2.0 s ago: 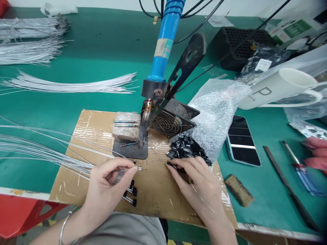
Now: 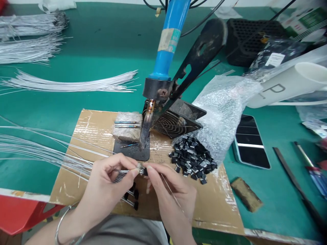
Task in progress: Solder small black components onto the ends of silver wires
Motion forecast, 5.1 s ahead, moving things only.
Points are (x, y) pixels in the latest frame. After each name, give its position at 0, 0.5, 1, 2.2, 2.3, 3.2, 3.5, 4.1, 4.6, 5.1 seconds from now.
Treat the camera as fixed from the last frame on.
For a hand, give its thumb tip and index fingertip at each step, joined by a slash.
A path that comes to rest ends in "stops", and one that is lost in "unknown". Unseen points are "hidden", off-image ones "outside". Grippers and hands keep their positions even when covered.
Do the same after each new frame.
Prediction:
small black component: (145, 171) (144, 164) (143, 157) stops
thin solder wire: (171, 191) (173, 197) (174, 191) (175, 186) (175, 186) (175, 187) (174, 186) (173, 187) stops
left hand: (137, 169)/(139, 175) (136, 163)/(136, 169) (136, 157)/(136, 161) (134, 152)/(135, 155) stops
right hand: (152, 167)/(143, 166) (158, 174)/(159, 184) (153, 166)/(156, 180) (151, 161)/(155, 176) (150, 161)/(155, 176) (150, 161)/(154, 174) (150, 159)/(154, 175) (148, 162)/(153, 175) stops

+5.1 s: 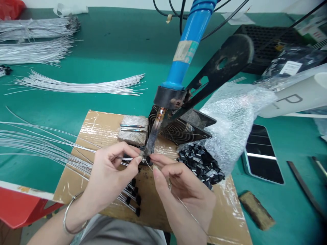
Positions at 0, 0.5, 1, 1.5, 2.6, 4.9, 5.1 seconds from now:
thin solder wire: (177, 197) (177, 197) (176, 197) (175, 197) (175, 198) hidden (173, 217)
small bunch of silver wires: hidden hidden hidden hidden hidden (65, 140) (74, 152)
left hand: (139, 157)/(141, 162) (138, 158)/(140, 163) (138, 157)/(141, 161) (139, 157)/(141, 162) (138, 159)/(141, 164) (57, 138)/(58, 143) (76, 157)/(74, 164)

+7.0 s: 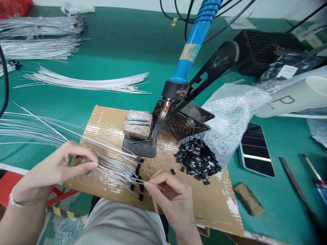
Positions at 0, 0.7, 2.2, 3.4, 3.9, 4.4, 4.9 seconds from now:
thin solder wire: (168, 197) (182, 179) (175, 179) (178, 178) (177, 184) (179, 181) (179, 181)
small bunch of silver wires: (93, 165) (84, 143) (85, 142) stops
left hand: (96, 165)/(97, 170) (145, 167)/(140, 172) (146, 166)/(143, 174) (145, 160)/(144, 167) (145, 161)/(144, 169) (144, 165)/(144, 174) (145, 165)/(144, 172)
right hand: (145, 180)/(148, 191) (194, 171)/(161, 167) (155, 170)/(151, 174) (162, 165)/(153, 161) (152, 167)/(149, 167) (157, 168)/(152, 172) (158, 168)/(153, 170)

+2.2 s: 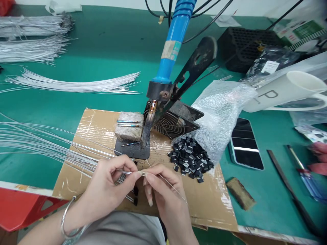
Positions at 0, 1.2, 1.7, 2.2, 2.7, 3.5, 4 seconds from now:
thin solder wire: (168, 182) (170, 181) (169, 186) (171, 184) (171, 183) (190, 193) (200, 190)
small black component: hidden hidden hidden hidden hidden (169, 157) (166, 165)
left hand: (138, 170)/(135, 179) (137, 164)/(137, 171) (137, 165)/(136, 173) (137, 169)/(136, 178) (137, 169)/(137, 176) (134, 164)/(135, 167) (134, 164)/(135, 169)
right hand: (147, 173)/(143, 178) (154, 168)/(145, 164) (145, 170)/(141, 170) (148, 172)/(145, 176) (150, 172)/(145, 174) (172, 156)/(172, 155) (168, 164)/(169, 163)

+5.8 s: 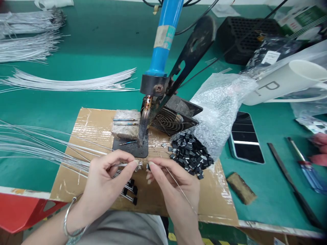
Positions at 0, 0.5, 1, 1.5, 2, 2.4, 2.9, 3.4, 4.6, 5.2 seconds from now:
thin solder wire: (178, 186) (176, 188) (176, 190) (174, 190) (173, 191) (170, 189) (167, 185) (170, 179) stops
small bunch of silver wires: (70, 146) (71, 146) (72, 145) (72, 145) (72, 145) (70, 143) (67, 142) stops
small black component: (148, 167) (144, 167) (144, 168) (143, 168) (144, 168) (142, 162) (141, 155) (142, 151) stops
left hand: (134, 162)/(135, 167) (137, 165)/(139, 170) (137, 165)/(138, 172) (136, 165)/(137, 172) (136, 165)/(137, 172) (136, 160)/(135, 165) (134, 154)/(135, 158) (133, 148)/(135, 151) stops
right hand: (150, 164)/(148, 161) (147, 164)/(144, 163) (146, 164)/(144, 163) (144, 166)/(143, 164) (148, 166)/(143, 164) (169, 166)/(163, 167) (151, 162)/(154, 175) (150, 157)/(155, 168) stops

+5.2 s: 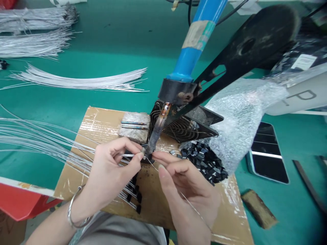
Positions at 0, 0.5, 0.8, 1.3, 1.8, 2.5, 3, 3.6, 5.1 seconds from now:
thin solder wire: (181, 194) (181, 194) (181, 195) (180, 195) (179, 195) (177, 194) (176, 194) (175, 196) (175, 197)
right hand: (159, 167)/(164, 180) (159, 167)/(163, 180) (158, 167)/(162, 179) (158, 168)/(161, 180) (157, 169)/(161, 180) (156, 168)/(160, 179) (156, 169)/(160, 180) (155, 168)/(157, 177) (154, 169)/(157, 176)

